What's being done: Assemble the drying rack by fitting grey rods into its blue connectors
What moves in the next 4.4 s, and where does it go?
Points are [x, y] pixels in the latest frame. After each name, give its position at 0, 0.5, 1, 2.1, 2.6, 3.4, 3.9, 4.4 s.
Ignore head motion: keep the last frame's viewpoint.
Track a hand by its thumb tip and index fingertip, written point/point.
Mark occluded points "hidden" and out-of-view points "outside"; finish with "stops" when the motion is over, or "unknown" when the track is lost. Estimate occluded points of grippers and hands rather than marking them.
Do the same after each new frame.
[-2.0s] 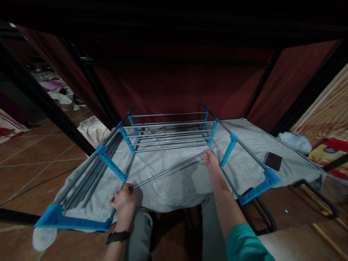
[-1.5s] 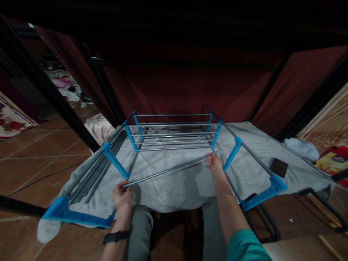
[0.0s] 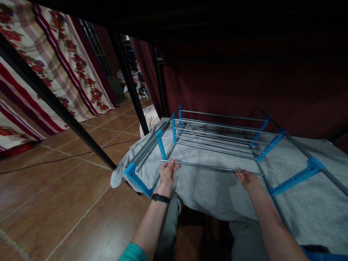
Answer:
grey metal rod: [207, 167] [209, 163] [211, 160] [208, 159] [204, 154] [200, 152] [197, 150] [194, 149]
left hand: [174, 161]/[172, 160] [177, 152]/[174, 156] [181, 147]/[179, 150] [191, 150]/[188, 150] [192, 146]/[189, 145] [196, 148]/[193, 146] [195, 147]/[193, 146] [197, 148]/[193, 146]
right hand: [242, 173]/[244, 170] [244, 173]/[246, 172] [247, 173]/[248, 171] [250, 175]/[251, 174] [250, 177]/[253, 176] [245, 177]/[249, 175] [244, 173]/[246, 173] [240, 174]/[241, 172]

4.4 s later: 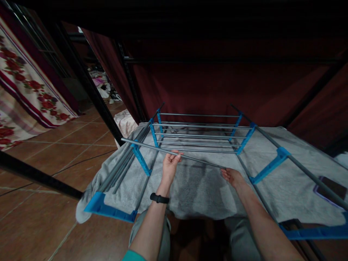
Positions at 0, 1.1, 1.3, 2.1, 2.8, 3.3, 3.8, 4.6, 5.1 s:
grey metal rod: [178, 154] [161, 146] [161, 146] [159, 134] [164, 125] [167, 120] [181, 106] [204, 149] [198, 156]
left hand: [181, 155]/[177, 153] [184, 156]/[180, 152] [186, 157]/[181, 153] [190, 162]/[186, 155] [192, 163]/[190, 156] [193, 164]/[191, 156] [189, 165]/[190, 155] [175, 171]/[182, 166] [176, 172]/[180, 169]
right hand: [226, 171]/[226, 169] [211, 176]/[212, 176] [210, 176]/[210, 176] [204, 178]/[202, 180] [200, 180]/[199, 183] [197, 180]/[195, 183] [200, 172]/[196, 171] [219, 155]/[216, 154] [225, 152]/[224, 149]

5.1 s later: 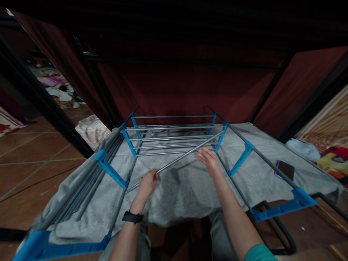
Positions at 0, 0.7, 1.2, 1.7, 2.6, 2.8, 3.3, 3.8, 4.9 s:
grey metal rod: [178, 159] [179, 167] [176, 170] [176, 170] [178, 165] [177, 165] [176, 166] [174, 165] [170, 163]
left hand: [156, 179]/[160, 175] [157, 180]/[160, 177] [155, 179]/[157, 178] [150, 177]/[155, 176] [136, 168]/[125, 161] [132, 166]/[121, 163] [132, 165]/[131, 165] [139, 164]/[137, 162] [148, 163]/[146, 160]
right hand: [203, 152]/[202, 149] [205, 152]/[206, 152] [215, 154]/[215, 155] [217, 160]/[223, 159] [219, 163]/[222, 162] [220, 164]/[222, 163] [219, 164]/[222, 164] [219, 164]/[221, 164] [215, 168]/[216, 166]

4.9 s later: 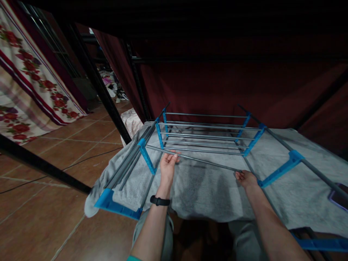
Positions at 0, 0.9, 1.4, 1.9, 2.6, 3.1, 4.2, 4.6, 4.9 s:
grey metal rod: [195, 159] [188, 156] [181, 155] [165, 146] [156, 136] [154, 125] [166, 124] [173, 107] [197, 103]
left hand: [178, 155]/[175, 152] [181, 155]/[180, 152] [181, 155]/[180, 152] [184, 156]/[183, 152] [188, 158]/[186, 153] [193, 160]/[189, 155] [195, 167]/[194, 164] [191, 163]/[190, 153] [188, 164]/[191, 155]
right hand: [241, 173]/[243, 171] [234, 171]/[235, 170] [227, 172]/[227, 170] [214, 175]/[217, 178] [207, 176]/[211, 178] [202, 176]/[203, 179] [203, 178]/[199, 179] [203, 173]/[199, 173] [208, 165]/[205, 165]

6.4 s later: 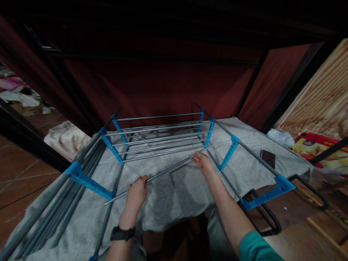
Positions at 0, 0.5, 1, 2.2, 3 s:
grey metal rod: [167, 170] [165, 176] [166, 184] [176, 183] [174, 184]
left hand: [144, 185]/[149, 181] [149, 186]/[149, 186] [151, 192]/[151, 190] [144, 193]/[151, 190] [144, 196]/[149, 193]
right hand: [196, 153]/[197, 153] [196, 161]/[198, 162] [204, 172]/[204, 170] [208, 174]/[209, 172] [205, 175]/[206, 172]

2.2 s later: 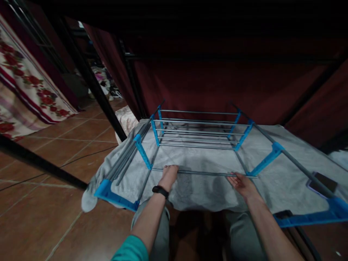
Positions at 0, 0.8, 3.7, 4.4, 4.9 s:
right hand: [234, 175]/[236, 173] [230, 174]/[232, 172] [228, 173]/[229, 171] stops

